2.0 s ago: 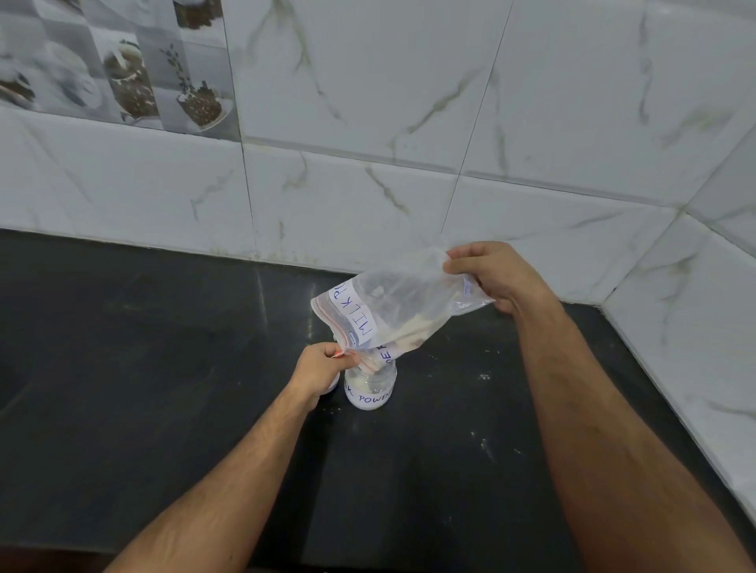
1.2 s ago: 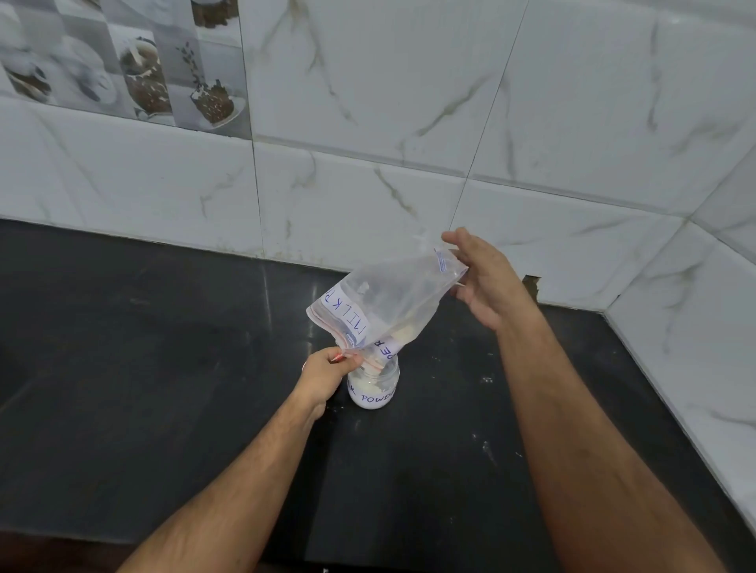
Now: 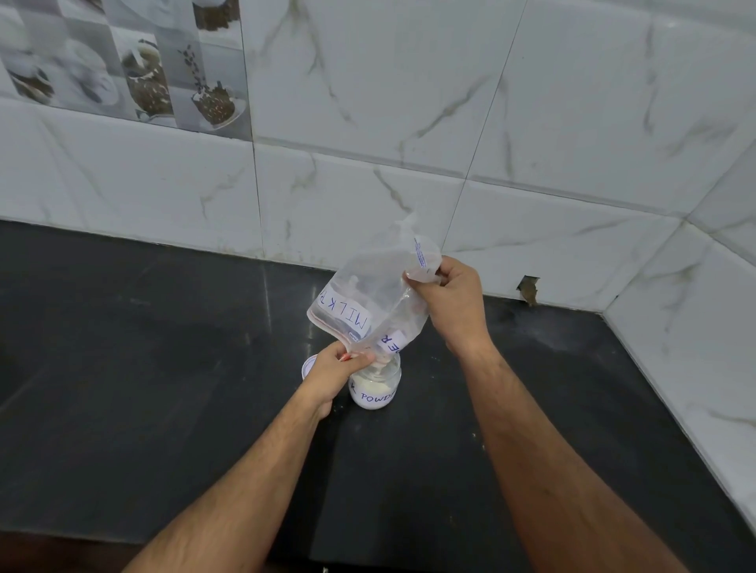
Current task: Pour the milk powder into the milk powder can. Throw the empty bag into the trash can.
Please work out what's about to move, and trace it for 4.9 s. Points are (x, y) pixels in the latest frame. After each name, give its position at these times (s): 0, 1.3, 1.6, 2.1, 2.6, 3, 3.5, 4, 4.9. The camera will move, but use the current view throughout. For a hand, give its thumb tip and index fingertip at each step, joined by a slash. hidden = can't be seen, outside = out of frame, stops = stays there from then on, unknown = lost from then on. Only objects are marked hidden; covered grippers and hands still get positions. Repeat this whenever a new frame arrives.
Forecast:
clear zip bag labeled milk powder: (376, 295) (382, 290) (384, 290) (419, 296) (433, 305) (443, 291) (473, 288) (484, 298) (547, 290)
left hand: (374, 354)/(372, 346) (387, 360)/(382, 343) (387, 357)/(380, 340) (374, 368)/(357, 327) (361, 325)/(333, 288) (384, 268)/(388, 273) (427, 222)/(421, 241) (421, 230)/(416, 242) (466, 290)/(453, 320)
right hand: (406, 276)/(409, 279) (411, 269)/(415, 275) (416, 272)/(419, 274) (460, 282)/(460, 276) (478, 318)/(477, 312) (490, 318)/(482, 315) (575, 263)/(513, 264) (562, 237)/(547, 260) (636, 229)/(617, 244)

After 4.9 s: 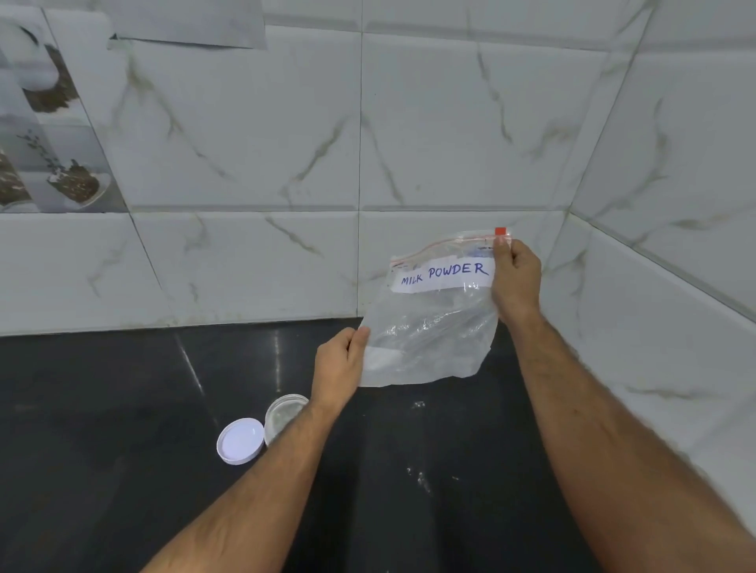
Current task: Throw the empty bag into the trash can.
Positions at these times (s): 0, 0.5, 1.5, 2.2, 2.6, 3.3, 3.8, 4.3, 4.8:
clear zip bag labeled milk powder: (435, 311) (427, 327) (449, 332) (470, 401) (550, 548) outside outside outside outside
left hand: (360, 326)/(354, 359) (379, 290)/(392, 296) (411, 321)/(410, 304) (417, 382)/(421, 383) (473, 484)/(486, 504) outside outside outside outside
right hand: (500, 238)/(486, 255) (494, 235)/(464, 250) (494, 304)/(490, 294) (534, 382)/(529, 367) (640, 542)/(636, 532) outside outside outside outside

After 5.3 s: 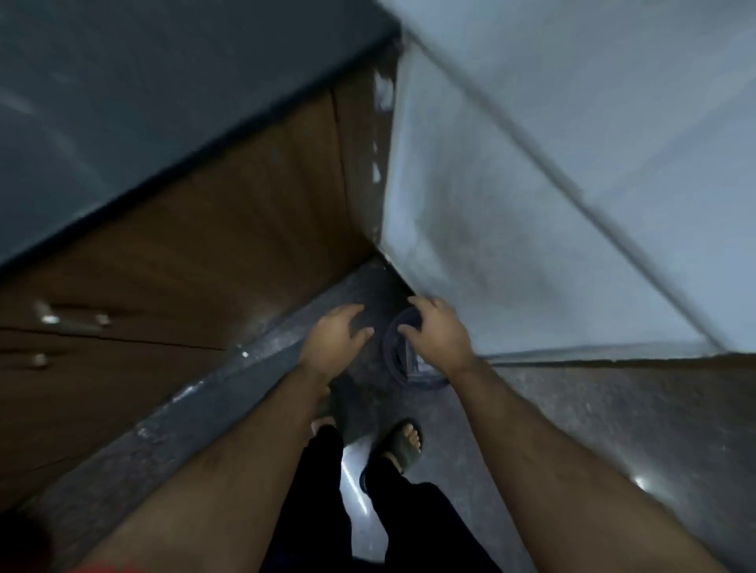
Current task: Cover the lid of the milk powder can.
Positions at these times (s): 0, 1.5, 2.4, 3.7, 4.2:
left hand: (371, 330)/(360, 307) outside outside outside outside
right hand: (403, 326)/(412, 301) outside outside outside outside

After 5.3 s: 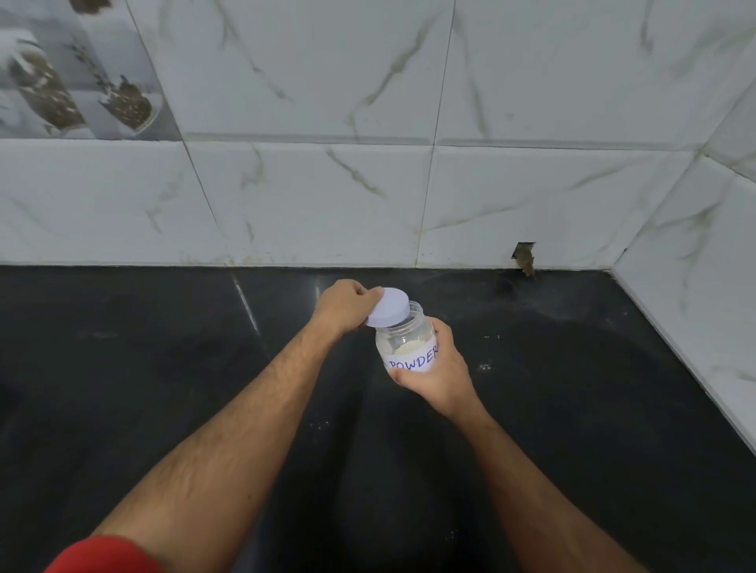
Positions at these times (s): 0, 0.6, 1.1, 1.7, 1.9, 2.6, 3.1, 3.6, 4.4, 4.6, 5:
small clear jar labeled milk powder: (406, 343) (389, 350) (379, 350) (377, 367) (371, 357) (378, 359) (382, 354) (390, 358) (426, 367) (432, 348) (438, 347)
round white jar lid: (386, 306) hidden hidden (371, 320) (365, 323) (372, 315) (378, 306) (392, 310) (422, 335) (430, 320) (435, 322)
left hand: (378, 286)/(368, 307) (396, 288)/(397, 312) (378, 292)/(380, 314) (370, 307)/(386, 314) (365, 308)/(372, 327) (371, 311)/(369, 291) (393, 302)/(387, 306) (414, 310)/(398, 292) (411, 349)/(408, 336) (422, 332)/(416, 318) (419, 340)/(414, 320)
right hand: (389, 375)/(419, 323) (375, 372)/(398, 323) (362, 379)/(393, 317) (361, 379)/(368, 362) (358, 389)/(383, 331) (358, 374)/(380, 335) (348, 373)/(391, 323) (360, 374)/(401, 320) (424, 386)/(432, 341) (436, 365)/(441, 325) (444, 368)/(446, 323)

